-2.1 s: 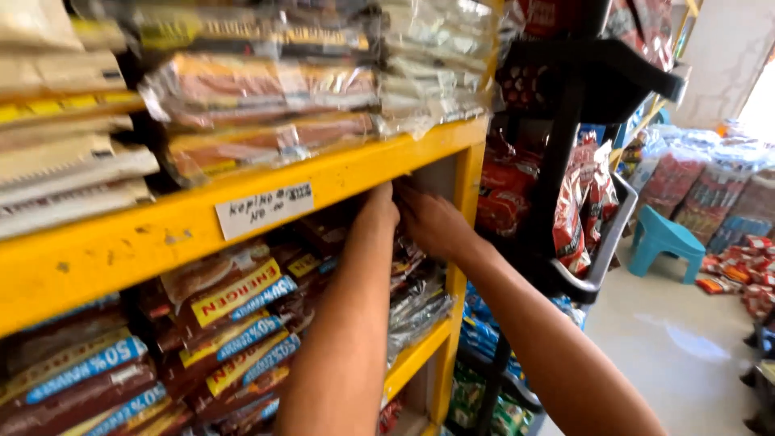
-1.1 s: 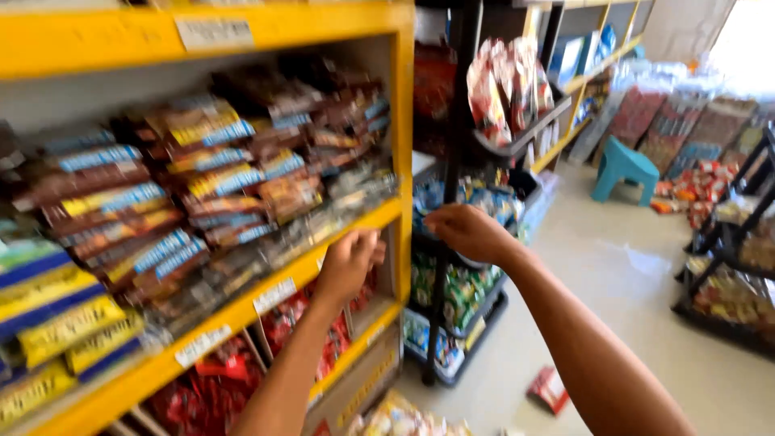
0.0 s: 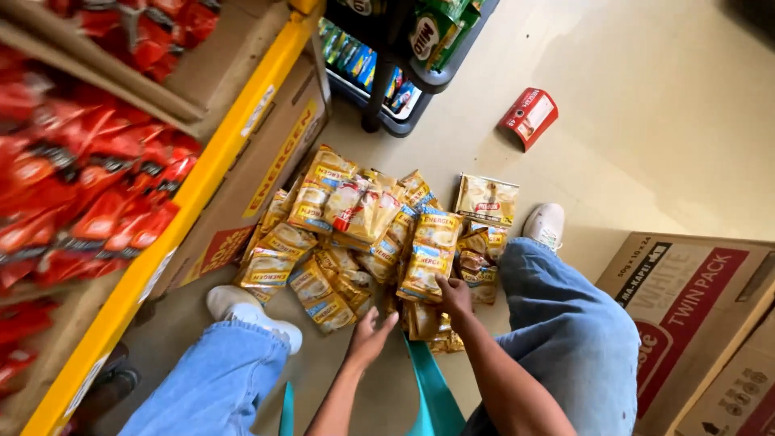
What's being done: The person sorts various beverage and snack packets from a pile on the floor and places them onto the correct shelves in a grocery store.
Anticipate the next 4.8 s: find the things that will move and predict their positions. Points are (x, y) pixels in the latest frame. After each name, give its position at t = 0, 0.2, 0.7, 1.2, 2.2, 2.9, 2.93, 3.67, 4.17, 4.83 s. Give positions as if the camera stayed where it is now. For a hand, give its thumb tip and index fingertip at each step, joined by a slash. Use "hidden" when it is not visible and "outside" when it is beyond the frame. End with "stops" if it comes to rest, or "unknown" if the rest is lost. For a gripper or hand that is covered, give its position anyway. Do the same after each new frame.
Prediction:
yellow Energen sachet bundle: (429, 254) (429, 251) (416, 280) (400, 325) outside hidden hidden hidden hidden hidden
left hand: (394, 316)/(373, 305) (410, 280)/(386, 275) (407, 277)/(406, 281) (386, 319)/(397, 313) outside unknown
right hand: (436, 274)/(433, 286) (433, 272)/(433, 283) (428, 305)/(423, 295) (435, 349)/(429, 342) outside unknown

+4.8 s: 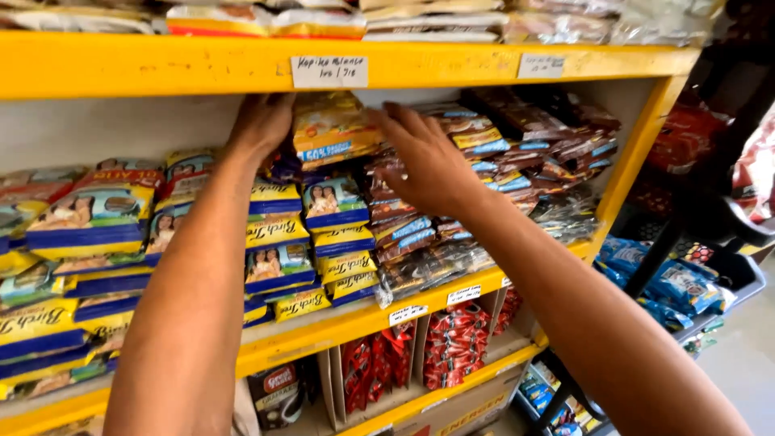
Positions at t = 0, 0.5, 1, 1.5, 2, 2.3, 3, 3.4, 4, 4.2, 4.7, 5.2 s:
yellow Energen sachet bundle: outside outside outside outside outside outside outside outside outside outside (616, 424) (461, 160)
left hand: (295, 81)/(287, 62) (328, 75)/(324, 56) (427, 340)/(427, 313) outside outside outside outside outside outside outside (545, 356)/(544, 336) (406, 132)/(424, 124)
right hand: (381, 175)/(372, 113) (400, 192)/(384, 131) (529, 275)/(539, 257) (582, 419)/(577, 408) outside outside outside outside outside outside outside (515, 182)/(502, 208)

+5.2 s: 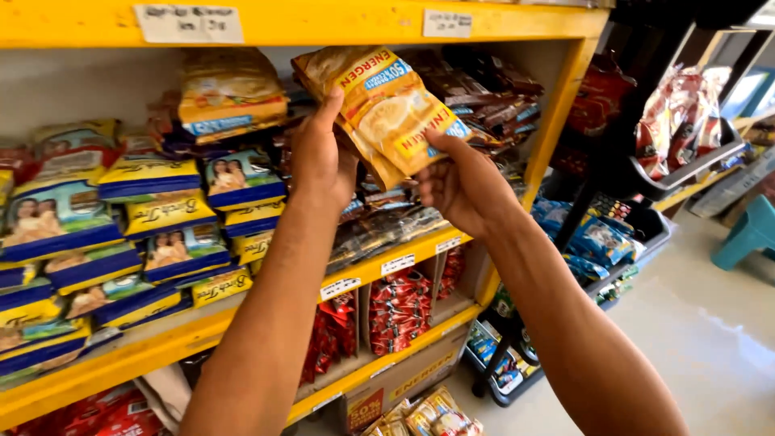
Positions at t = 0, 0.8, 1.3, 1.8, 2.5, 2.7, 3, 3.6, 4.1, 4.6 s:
yellow Energen sachet bundle: (380, 113) (342, 90) (330, 70) stops
yellow Energen sachet bundle: hidden hidden hidden hidden (449, 409) (449, 409) (450, 407) (476, 391) (452, 374) (462, 359)
left hand: (333, 89)/(352, 82) (335, 131)/(336, 120) (310, 151)/(324, 136) (445, 319)/(448, 314) (455, 419)/(448, 411) (461, 417)/(454, 410) (459, 418)/(453, 411) (448, 407)/(435, 405) (442, 370)/(440, 374) (452, 361)/(450, 360)
right hand: (437, 134)/(427, 158) (370, 112)/(357, 85) (404, 70)/(428, 111) (510, 200)/(514, 203) (504, 434)/(500, 434) outside (449, 418)/(459, 426) (480, 415)/(477, 417) (461, 412)/(456, 409) (477, 402)/(472, 402)

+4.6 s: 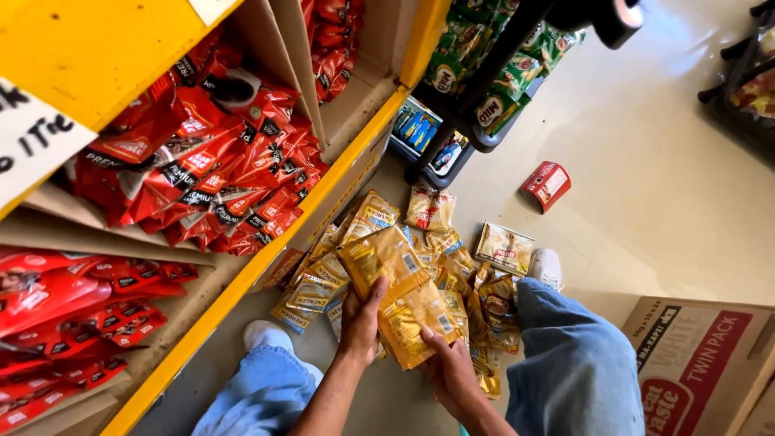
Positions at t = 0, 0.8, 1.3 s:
yellow Energen sachet bundle: (398, 294) outside hidden
left hand: (382, 279)/(378, 262) outside/(445, 356) unknown
right hand: (428, 329)/(418, 316) (570, 421)/(523, 328) unknown

